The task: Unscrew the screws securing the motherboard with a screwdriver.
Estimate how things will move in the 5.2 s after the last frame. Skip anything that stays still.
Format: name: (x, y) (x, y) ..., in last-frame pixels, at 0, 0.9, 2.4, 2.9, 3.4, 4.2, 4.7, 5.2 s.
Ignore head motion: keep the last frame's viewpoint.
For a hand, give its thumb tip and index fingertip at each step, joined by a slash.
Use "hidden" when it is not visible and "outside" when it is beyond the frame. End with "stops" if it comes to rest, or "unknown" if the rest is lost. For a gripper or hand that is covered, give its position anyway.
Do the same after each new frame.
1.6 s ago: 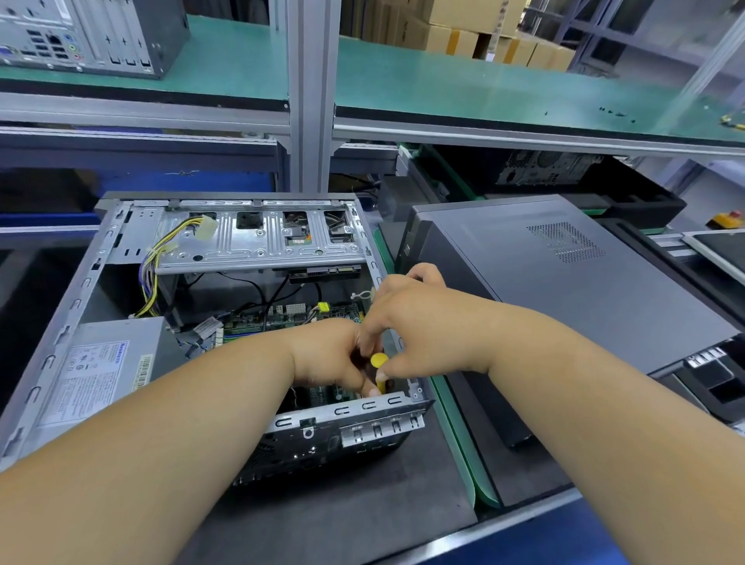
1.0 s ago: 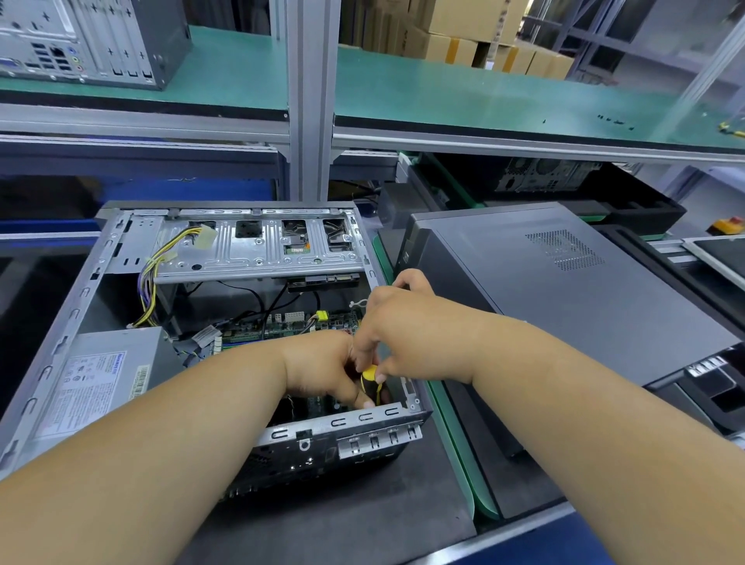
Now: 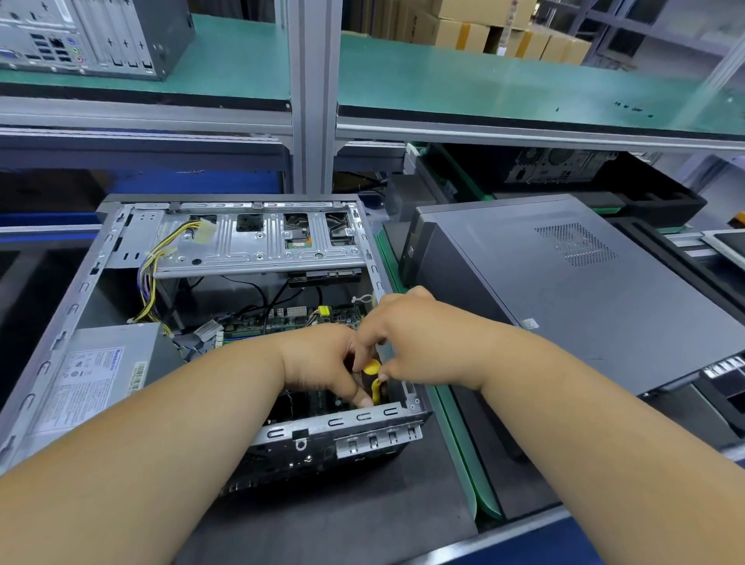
left hand: (372, 403)/(367, 382) (372, 404)/(373, 390) (369, 404)/(371, 387) (360, 403)/(366, 391) (352, 400)/(363, 391) (352, 403)/(347, 406) (347, 406)/(338, 406) (352, 410)/(344, 408)
right hand: (369, 370)/(347, 361) (358, 378)/(361, 360) (358, 372)/(347, 357) (359, 372)/(348, 357) (350, 381)/(361, 369) (360, 377)/(363, 379) (366, 375)/(371, 376) (367, 371)/(367, 374)

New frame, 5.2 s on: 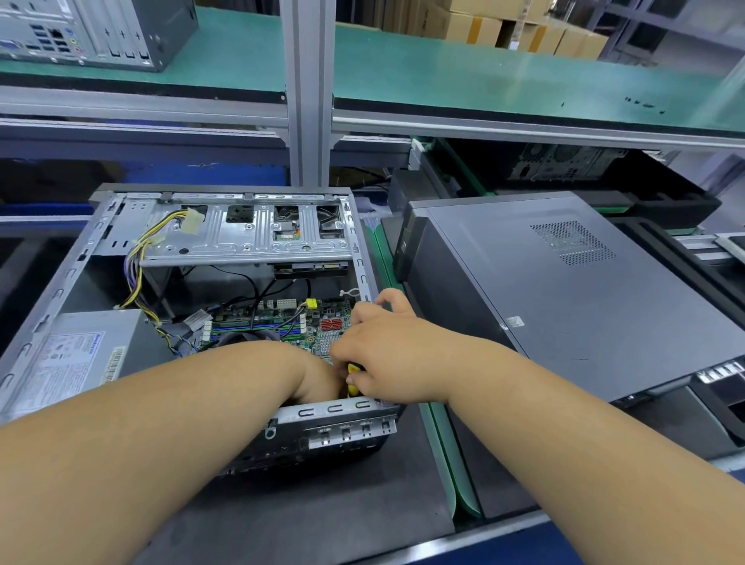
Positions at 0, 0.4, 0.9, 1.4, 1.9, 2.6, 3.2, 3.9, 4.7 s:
left hand: (333, 403)/(328, 401) (337, 409)/(332, 415) (334, 395)/(334, 390) (330, 399)/(329, 394) (330, 403)/(332, 397) (330, 401)/(333, 392) (330, 401)/(328, 396) (339, 395)/(338, 387) (330, 401)/(329, 395)

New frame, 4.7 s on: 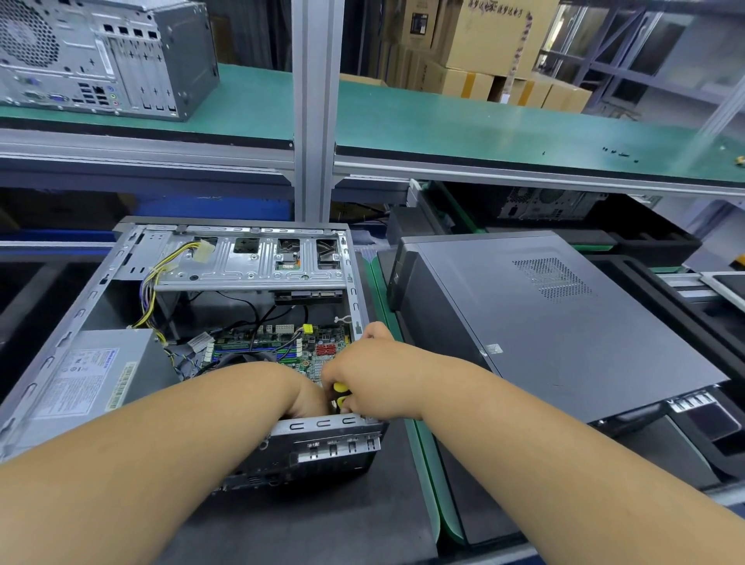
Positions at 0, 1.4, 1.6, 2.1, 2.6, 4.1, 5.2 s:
yellow and black screwdriver: (341, 397) (339, 399) (340, 397) (339, 395) (340, 396) (341, 392) (353, 385)
right hand: (346, 385)/(335, 387) (331, 398)/(351, 397) (329, 395)/(339, 396) (338, 394)/(334, 391) (348, 391)/(327, 391) (336, 392)/(321, 385) (351, 378)/(332, 375)

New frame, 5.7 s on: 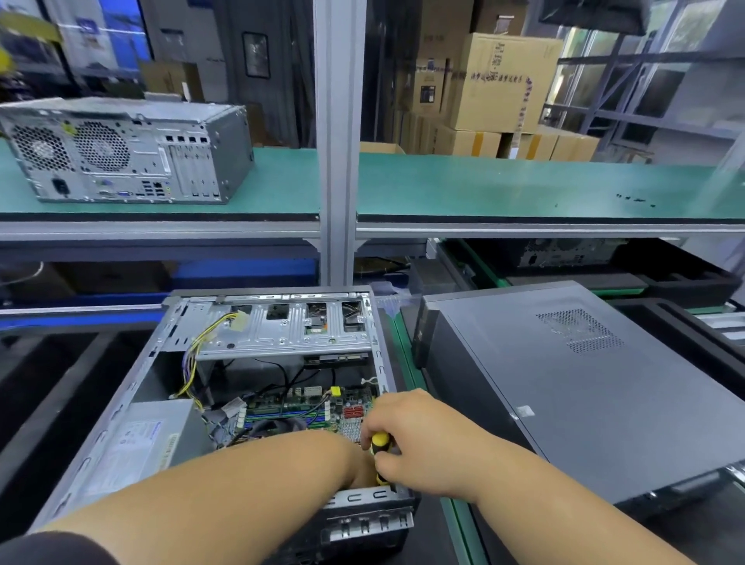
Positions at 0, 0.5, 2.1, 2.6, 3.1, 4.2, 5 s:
yellow and black screwdriver: (381, 456) (381, 453) (377, 455) (377, 454) (378, 454) (379, 378) (308, 381)
right hand: (376, 444)/(356, 441) (378, 439)/(358, 433) (371, 448)/(355, 443) (370, 447)/(354, 442) (370, 442)/(358, 433) (384, 358)/(378, 363) (310, 368)/(307, 368)

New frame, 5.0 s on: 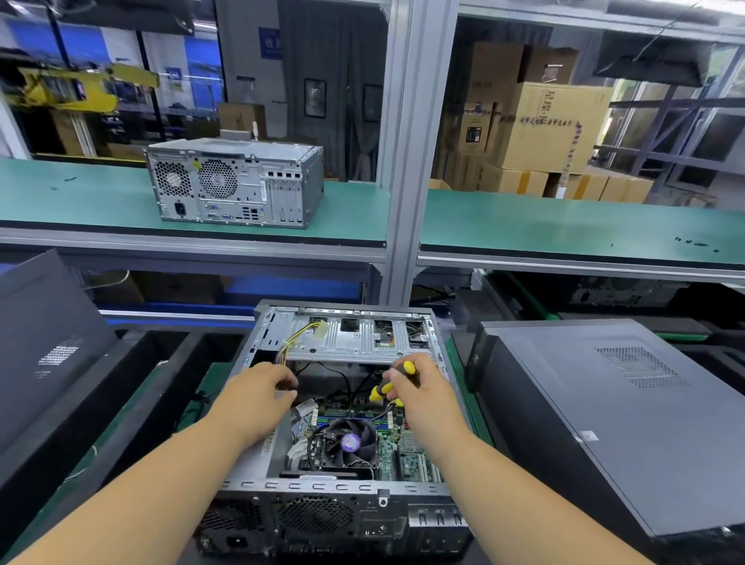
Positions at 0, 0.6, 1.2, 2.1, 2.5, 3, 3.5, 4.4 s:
yellow and black screwdriver: (391, 383) (377, 389) (384, 386) (367, 377) (356, 373) (334, 386) stops
left hand: (294, 388)/(299, 383) (296, 390)/(308, 391) (300, 426)/(300, 415) (293, 408)/(292, 413) (298, 379)/(288, 394) (297, 390)/(298, 389) (293, 398)/(295, 397) (288, 410)/(296, 411)
right hand: (392, 372)/(391, 372) (378, 374)/(376, 379) (381, 369)/(381, 374) (368, 373)/(365, 369) (360, 376)/(353, 365) (338, 391)/(328, 378) (347, 390)/(335, 380) (349, 386)/(335, 379)

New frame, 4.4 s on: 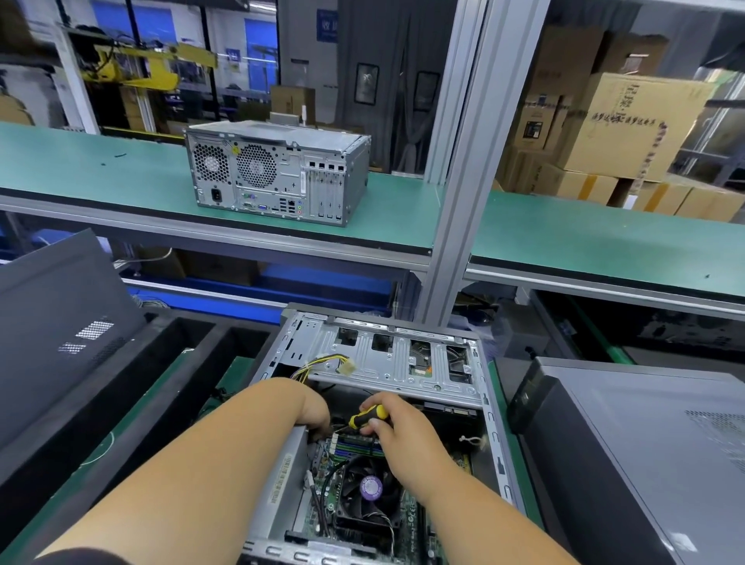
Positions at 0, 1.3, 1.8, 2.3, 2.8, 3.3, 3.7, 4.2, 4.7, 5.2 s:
yellow and black screwdriver: (365, 417) (353, 408) (351, 409) (351, 410) (351, 410) (351, 410) (348, 410) (339, 403) (331, 395) (337, 396)
right hand: (375, 420)/(361, 411) (360, 413)/(347, 400) (359, 412)/(346, 399) (361, 412)/(346, 399) (360, 411)/(348, 397) (368, 414)/(347, 399) (360, 413)/(346, 393) (344, 401)/(344, 388) (334, 401)/(337, 391) (337, 393)/(347, 385)

